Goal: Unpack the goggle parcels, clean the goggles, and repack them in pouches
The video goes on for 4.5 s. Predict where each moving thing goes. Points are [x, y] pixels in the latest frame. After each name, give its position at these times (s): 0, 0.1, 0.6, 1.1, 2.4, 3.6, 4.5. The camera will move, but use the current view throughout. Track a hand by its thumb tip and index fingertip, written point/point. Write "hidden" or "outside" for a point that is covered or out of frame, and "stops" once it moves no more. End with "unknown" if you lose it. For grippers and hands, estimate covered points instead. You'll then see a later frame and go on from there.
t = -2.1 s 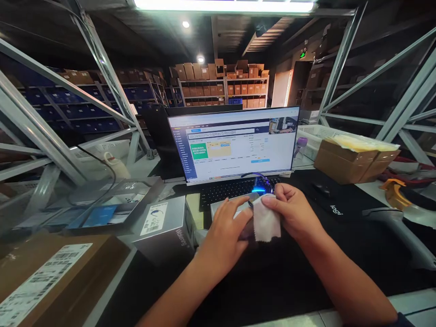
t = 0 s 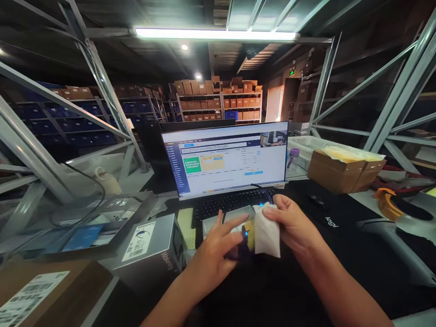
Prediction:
purple-framed mirrored goggles: [250, 231] [246, 232] [240, 227] [242, 232] [251, 245] [249, 266] [244, 262]
white cleaning cloth: [267, 232] [263, 222] [230, 246] [257, 229] [272, 200] [271, 269] [246, 261]
left hand: [228, 250]/[244, 247] [231, 246]/[244, 236] [220, 235]/[230, 229] [231, 242]/[238, 245] [235, 251]/[237, 253] [234, 260]/[234, 267] [236, 255]/[238, 264]
right hand: [264, 209]/[286, 213] [264, 201]/[281, 209] [234, 236]/[256, 256] [265, 206]/[284, 214] [283, 202]/[283, 205] [262, 267]/[282, 241] [246, 266]/[267, 253]

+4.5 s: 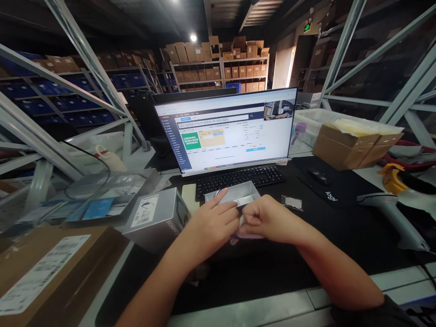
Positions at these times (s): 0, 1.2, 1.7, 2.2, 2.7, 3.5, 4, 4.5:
purple-framed mirrored goggles: [243, 229] [240, 223] [246, 241] [246, 226] [243, 226] [245, 233] [245, 230] [251, 239]
white cleaning cloth: [244, 228] [285, 185] [267, 241] [260, 197] [244, 210] [256, 226] [255, 225] [258, 236]
left hand: [235, 223]/[237, 230] [221, 218]/[226, 220] [233, 234]/[231, 240] [229, 226]/[228, 231] [230, 222]/[230, 225] [235, 225]/[234, 231] [234, 223]/[233, 229] [242, 231]/[241, 237]
right hand: [244, 232]/[265, 222] [288, 174]/[313, 183] [261, 236]/[280, 224] [265, 184]/[267, 184] [252, 226]/[251, 227] [264, 237]/[281, 216] [258, 233]/[279, 215] [256, 241]/[277, 226]

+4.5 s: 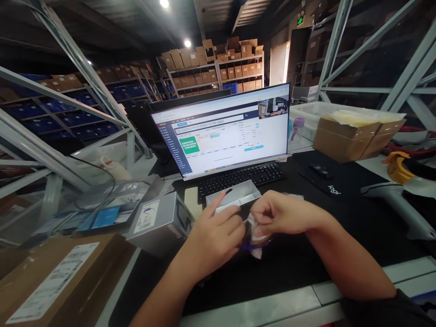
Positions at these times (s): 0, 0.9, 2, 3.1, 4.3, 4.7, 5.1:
purple-framed mirrored goggles: [249, 238] [226, 202] [244, 204] [231, 191] [243, 221] [236, 225] [241, 220]
white cleaning cloth: [255, 234] [269, 177] [249, 197] [231, 210] [260, 196] [241, 212] [255, 207]
left hand: [240, 230]/[240, 236] [224, 212]/[218, 210] [241, 216]/[241, 214] [231, 212]/[232, 206] [221, 219]/[232, 221] [233, 211]/[235, 217] [229, 213]/[232, 218]
right hand: [254, 239]/[273, 223] [279, 169]/[280, 161] [246, 188]/[270, 188] [224, 212]/[255, 216] [258, 204]/[286, 204] [239, 227]/[259, 215] [252, 197]/[273, 199]

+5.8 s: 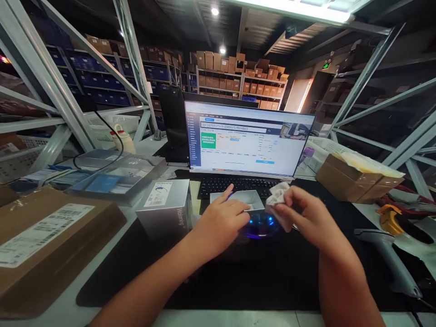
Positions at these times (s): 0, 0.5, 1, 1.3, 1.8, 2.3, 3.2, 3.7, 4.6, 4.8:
purple-framed mirrored goggles: [258, 224] [252, 217] [253, 217] [253, 217] [256, 226] [247, 234] [240, 231] [253, 225] [250, 242] [255, 241]
white cleaning cloth: [278, 200] [297, 202] [289, 198] [286, 192] [292, 186] [261, 233] [254, 234] [287, 193] [261, 233] [272, 234]
left hand: [238, 219]/[244, 224] [232, 213]/[239, 217] [230, 212]/[237, 218] [230, 212]/[238, 217] [235, 217]/[242, 225] [243, 217]/[245, 223] [236, 220]/[242, 226] [231, 215]/[236, 223] [242, 222]/[244, 227] [237, 223]/[243, 229]
right hand: [276, 205]/[287, 209] [303, 191]/[295, 188] [297, 189]/[293, 190] [301, 182]/[295, 176] [298, 183]/[299, 180] [263, 230]/[265, 232] [252, 237]/[275, 229] [297, 193]/[315, 199] [259, 230]/[280, 228] [270, 240]/[292, 231]

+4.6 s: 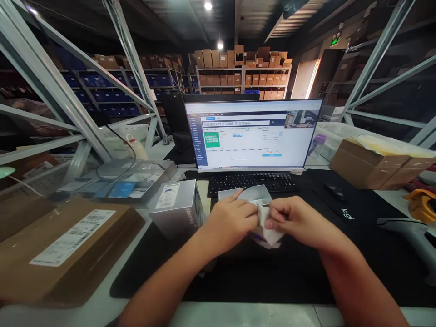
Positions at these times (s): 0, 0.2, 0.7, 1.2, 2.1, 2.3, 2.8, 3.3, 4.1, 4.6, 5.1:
purple-framed mirrored goggles: [258, 236] [263, 235] [268, 226] [243, 183] [259, 199] [249, 186] [262, 198] [278, 185] [261, 220] [240, 187] [231, 181]
white cleaning cloth: [269, 227] [280, 228] [290, 219] [262, 192] [272, 192] [246, 209] [277, 191] [291, 179] [277, 230] [309, 169] [263, 192]
left hand: [249, 217]/[252, 222] [244, 218]/[251, 224] [242, 216]/[251, 221] [241, 197]/[237, 189] [249, 213]/[258, 204] [244, 205]/[247, 201] [252, 216]/[261, 204] [243, 215]/[246, 194] [247, 216]/[261, 208] [228, 196]/[226, 182] [227, 196]/[223, 177]
right hand: [267, 224]/[288, 221] [278, 234]/[302, 223] [292, 223]/[313, 211] [271, 186]/[285, 200] [265, 187]/[282, 203] [242, 210]/[259, 225] [268, 190]/[288, 203] [285, 183]/[307, 194] [283, 236]/[311, 231] [320, 161]/[326, 178] [276, 185]/[285, 206]

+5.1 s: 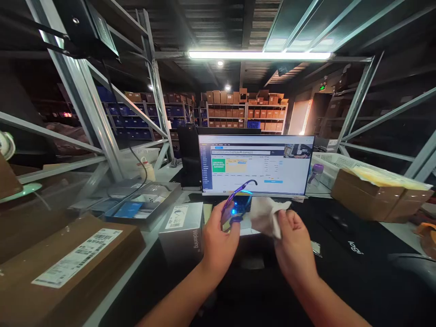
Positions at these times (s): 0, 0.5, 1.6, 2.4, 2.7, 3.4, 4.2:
purple-framed mirrored goggles: [237, 204] [254, 215] [260, 216] [261, 223] [271, 212] [273, 218] [262, 208]
white cleaning cloth: [266, 216] [254, 232] [291, 206] [300, 231] [305, 241] stops
left hand: [233, 219]/[230, 201] [248, 228]/[244, 209] [247, 228]/[254, 208] [253, 241]/[244, 193] [243, 218]/[247, 212] [242, 222]/[251, 218] [248, 220]/[246, 218]
right hand: [278, 209]/[287, 231] [246, 229]/[267, 248] [293, 193]/[308, 209] [283, 210]/[276, 211] [296, 199]/[290, 203] [289, 201]/[286, 206] [280, 215]/[284, 213]

